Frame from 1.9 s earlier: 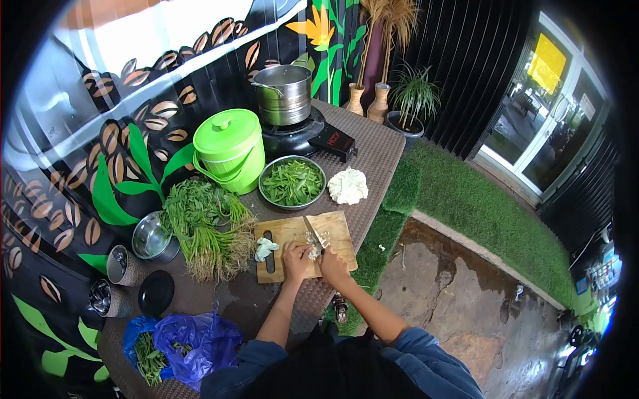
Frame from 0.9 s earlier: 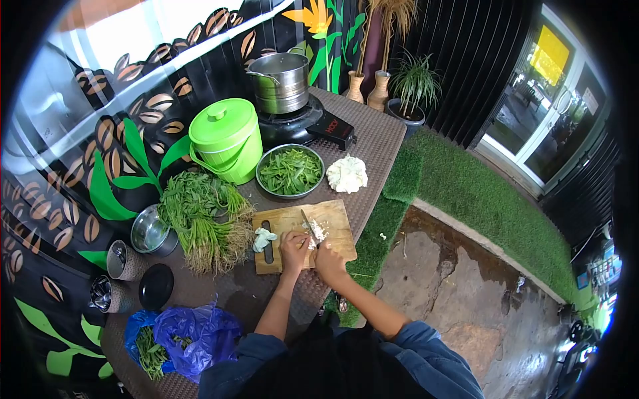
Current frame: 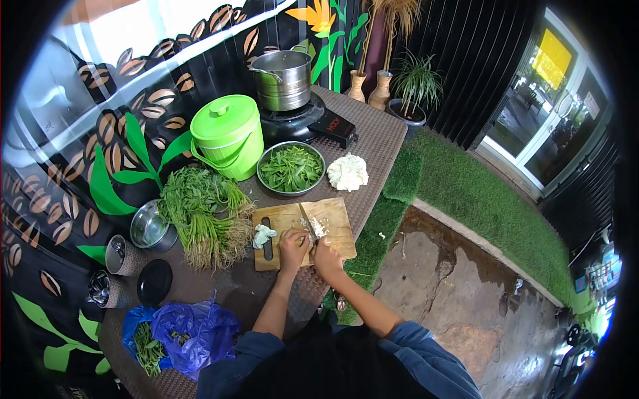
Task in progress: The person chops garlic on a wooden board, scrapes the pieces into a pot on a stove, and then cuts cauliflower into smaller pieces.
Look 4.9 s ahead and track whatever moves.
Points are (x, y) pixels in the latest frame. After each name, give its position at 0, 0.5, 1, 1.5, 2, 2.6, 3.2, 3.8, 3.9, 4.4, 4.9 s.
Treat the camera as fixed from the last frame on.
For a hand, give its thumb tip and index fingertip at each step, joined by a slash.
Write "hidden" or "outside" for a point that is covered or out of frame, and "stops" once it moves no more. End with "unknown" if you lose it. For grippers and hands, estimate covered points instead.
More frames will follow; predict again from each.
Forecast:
right hand: (314, 246)/(323, 242) (316, 240)/(326, 236) (319, 239)/(327, 234) (323, 242)/(330, 239) (317, 249)/(327, 245) (315, 249)/(323, 243) (322, 239)/(330, 234) (321, 241)/(331, 237) (323, 241)/(333, 236) (320, 243)/(329, 239) (327, 241)/(334, 236)

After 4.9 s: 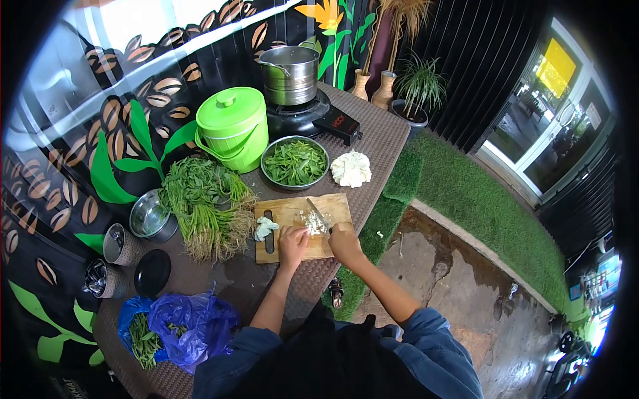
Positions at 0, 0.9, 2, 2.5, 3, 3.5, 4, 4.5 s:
right hand: (329, 236)/(337, 231) (326, 239)/(335, 234) (323, 240)/(331, 237) (319, 239)/(327, 235) (318, 246)/(325, 240) (317, 241)/(325, 234) stops

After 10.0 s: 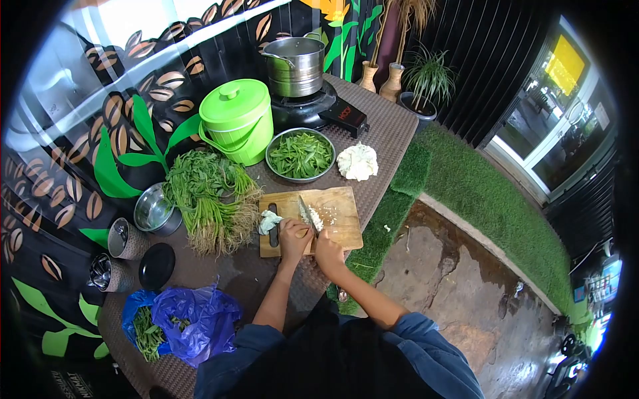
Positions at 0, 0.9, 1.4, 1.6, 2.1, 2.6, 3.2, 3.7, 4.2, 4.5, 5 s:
kitchen knife: (308, 216) (308, 213) (327, 211) (323, 211) (314, 215) (314, 212) (311, 208) (311, 211) (310, 215) (322, 211) (314, 211)
left hand: (310, 227)/(307, 225) (309, 227)/(307, 225) (302, 221)/(302, 217) (301, 219)/(299, 213) (305, 222)/(305, 217) (304, 221)/(304, 217) (301, 213)/(297, 210) (303, 214)/(301, 211) (304, 214)/(303, 211) (300, 213)/(298, 209) (288, 212)/(285, 202)
right hand: (314, 237)/(324, 236) (316, 233)/(324, 228) (333, 225)/(339, 227) (330, 229)/(339, 231) (318, 239)/(326, 236) (321, 233)/(330, 232) (318, 227)/(324, 225) (315, 230)/(324, 228) (316, 239)/(325, 236) (335, 226)/(340, 228) (331, 216)/(338, 210)

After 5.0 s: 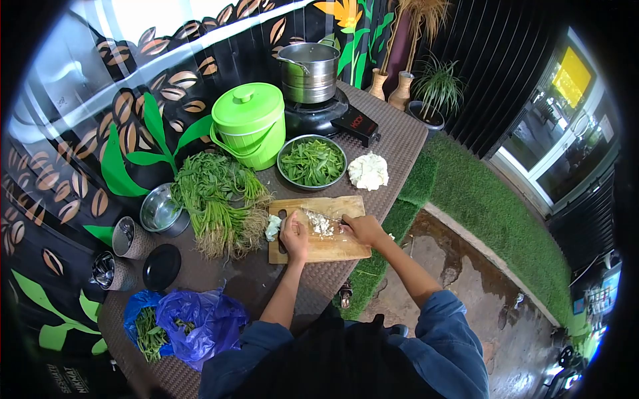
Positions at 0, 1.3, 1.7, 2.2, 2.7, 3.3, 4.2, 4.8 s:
left hand: (299, 219)/(296, 209) (318, 230)/(316, 226) stops
right hand: (342, 225)/(348, 219) (329, 242)/(338, 244) (327, 241)/(337, 240) (327, 242)/(337, 243) (326, 247)/(336, 249) (331, 235)/(338, 236) (326, 249)/(336, 248) (324, 244)/(334, 243)

